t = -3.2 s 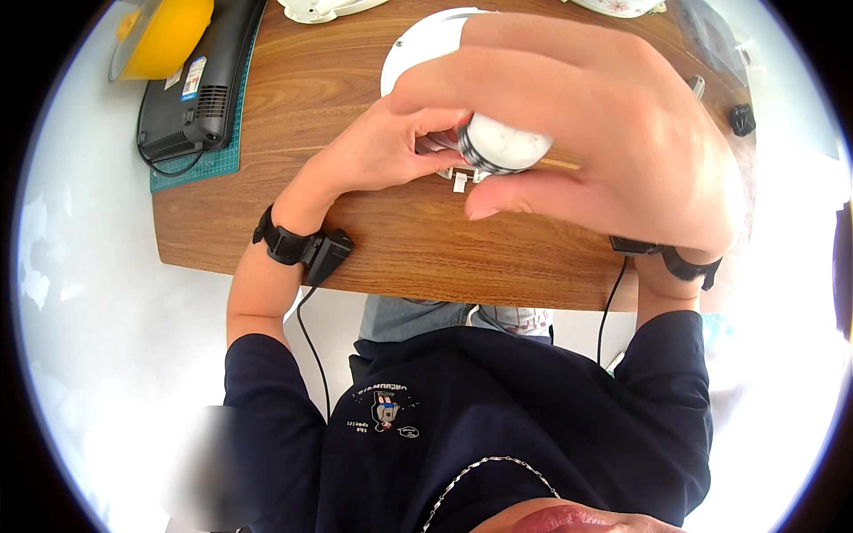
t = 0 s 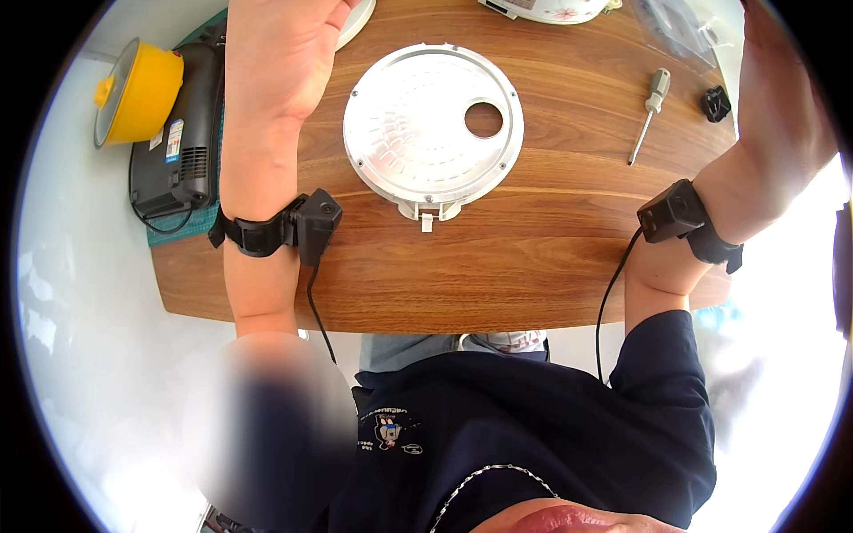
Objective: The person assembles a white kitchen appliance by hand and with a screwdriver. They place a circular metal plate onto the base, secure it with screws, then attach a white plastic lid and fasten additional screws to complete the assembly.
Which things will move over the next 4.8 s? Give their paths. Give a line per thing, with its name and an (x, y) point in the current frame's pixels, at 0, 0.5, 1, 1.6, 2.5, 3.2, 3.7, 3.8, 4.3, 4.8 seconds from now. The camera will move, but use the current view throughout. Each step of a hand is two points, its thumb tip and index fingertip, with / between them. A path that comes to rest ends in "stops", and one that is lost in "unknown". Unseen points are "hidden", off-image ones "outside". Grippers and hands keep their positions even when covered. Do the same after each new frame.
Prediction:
stars-and-stripes screwdriver: hidden hidden hidden hidden outside (348, 66) (281, 130) (287, 139) (274, 140) (285, 103)
round white lid with metal plate: (433, 127) (433, 127) (433, 127) (433, 127) (433, 127) (428, 132) (423, 137) (422, 139) (410, 140) (411, 139)

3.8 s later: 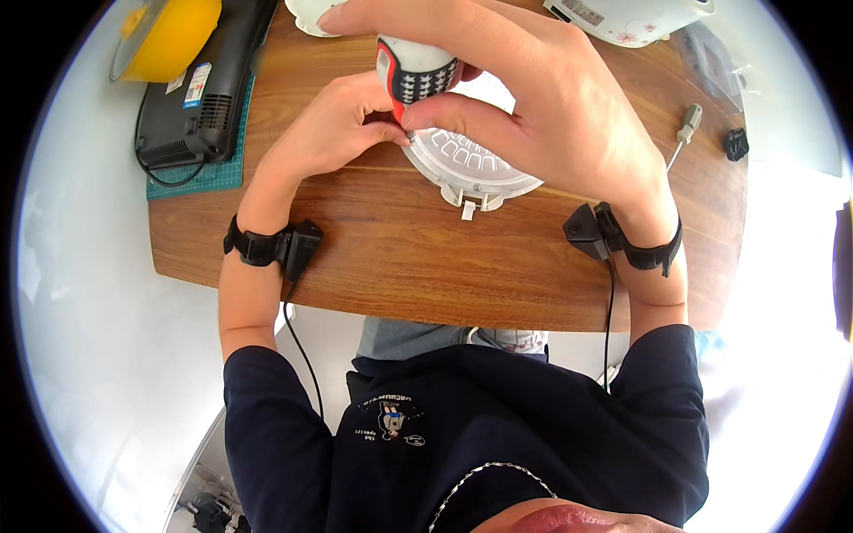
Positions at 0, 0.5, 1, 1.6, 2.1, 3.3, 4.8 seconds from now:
stars-and-stripes screwdriver: (414, 80) (381, 80) (410, 43) (465, 41) (469, 35) (458, 1) outside
left hand: (402, 135)/(408, 119) (405, 132)/(412, 116) (405, 142)/(414, 130) (406, 139)/(408, 134) (411, 131)/(409, 128) (389, 94)/(390, 89) (388, 82)/(386, 60)
right hand: (431, 100)/outside (393, 83)/(315, 27) (397, 61)/outside (473, 13)/outside outside (437, 26)/outside outside

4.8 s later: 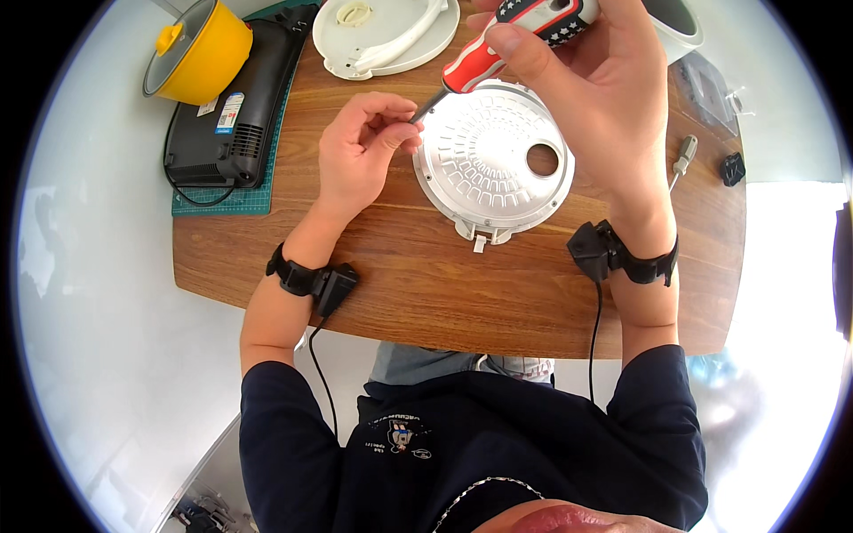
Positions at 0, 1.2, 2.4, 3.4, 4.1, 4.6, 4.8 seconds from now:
stars-and-stripes screwdriver: (490, 53) (624, 96) (611, 107) (627, 106) (655, 125) (676, 140) (661, 130)
left hand: (410, 127)/(408, 107) (577, 130)/(592, 120) (562, 131)/(577, 125) (564, 136)/(575, 127) (563, 132)/(582, 131) (552, 126)/(569, 127) (551, 124)/(566, 124)
right hand: (498, 35)/outside (638, 89)/(637, 33) (632, 100)/(634, 62) (647, 90)/(665, 58) unknown

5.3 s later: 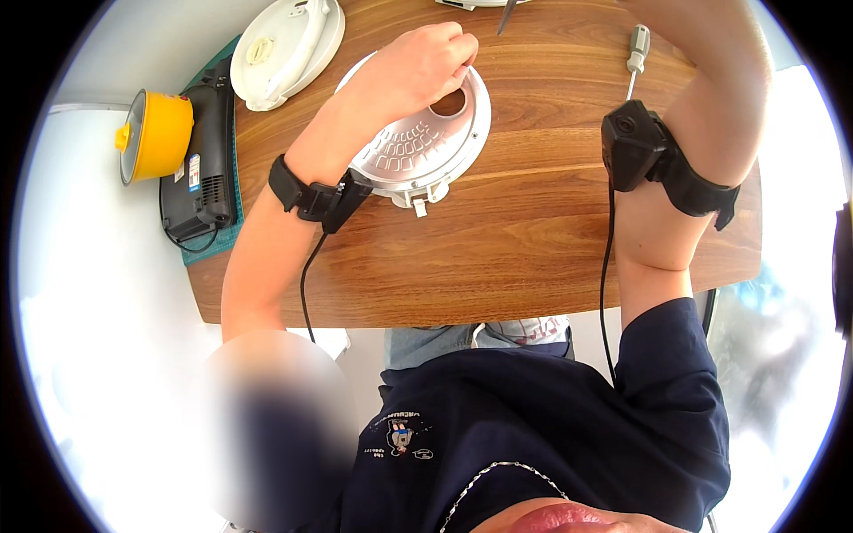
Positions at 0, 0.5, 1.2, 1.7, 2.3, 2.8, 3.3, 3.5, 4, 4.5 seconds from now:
stars-and-stripes screwdriver: (509, 9) (508, 7) (630, 26) (630, 26) (630, 26) hidden outside outside outside outside
left hand: (462, 67)/(458, 63) (458, 74)/(453, 66) outside outside (321, 29)/(336, 36) (311, 101)/(309, 86) (420, 191)/(411, 170) (418, 196)/(410, 180) (411, 180)/(399, 174) (412, 172)/(399, 168)

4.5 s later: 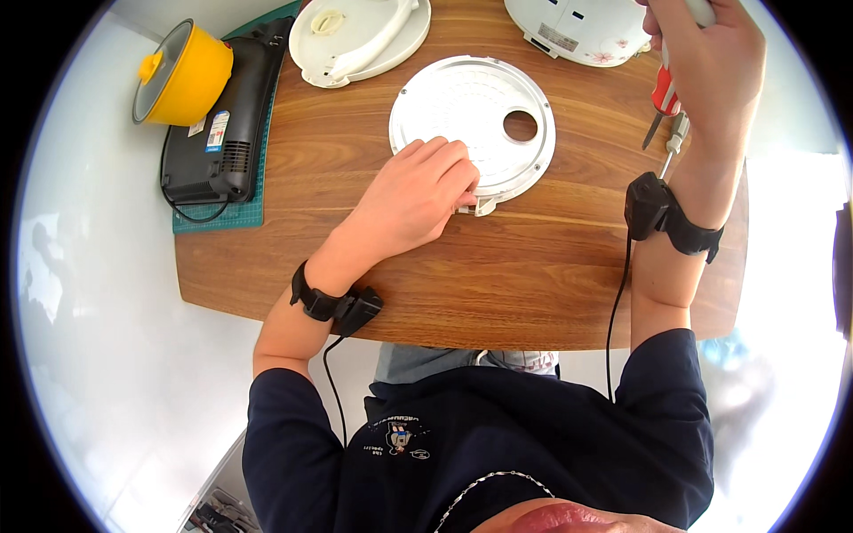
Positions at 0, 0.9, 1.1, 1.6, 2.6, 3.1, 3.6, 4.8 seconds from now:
stars-and-stripes screwdriver: (668, 85) (642, 95) (662, 102) (593, 149) stops
round white lid with metal plate: (472, 132) (472, 132) (472, 132) (472, 132) (478, 127) (447, 94) (704, 73) outside
left hand: (469, 195)/(462, 188) (468, 187)/(461, 177) (395, 101)/(393, 94) (359, 82)/(353, 64) (411, 104)/(403, 101) (363, 81)/(361, 67) (506, 5)/outside (578, 43)/outside
right hand: outside outside outside (570, 82)/(583, 83) (541, 137)/(561, 117) (556, 108)/(572, 71) (764, 140)/(744, 114) outside

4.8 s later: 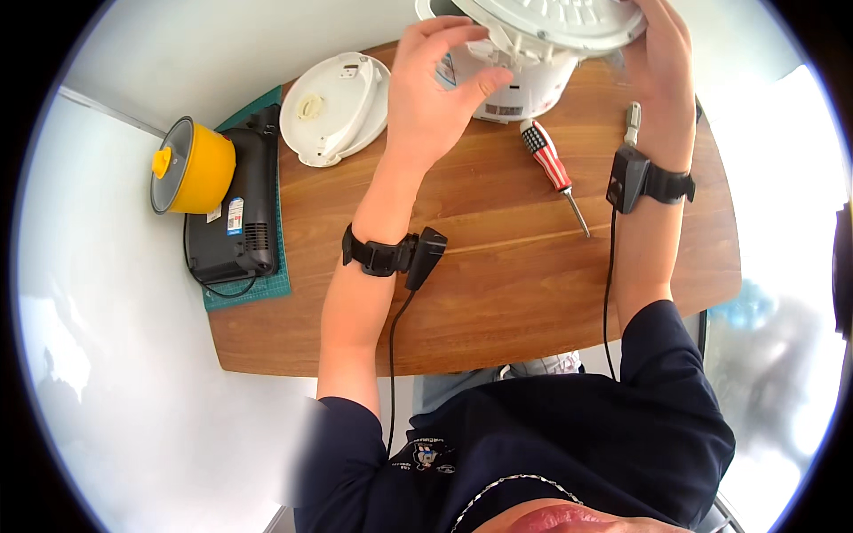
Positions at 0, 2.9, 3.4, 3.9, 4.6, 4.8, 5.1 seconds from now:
round white lid with metal plate: (553, 13) hidden (601, 27) (604, 40) (608, 63) (616, 59) (603, 39)
white floral rice cooker body: (507, 69) (519, 91) stops
left hand: (511, 85)/(476, 29) (507, 48)/(498, 31) (506, 48)/(499, 31) (495, 58)/(480, 29) (498, 60)/(482, 32) (495, 56)/(483, 26) (500, 57)/(487, 26)

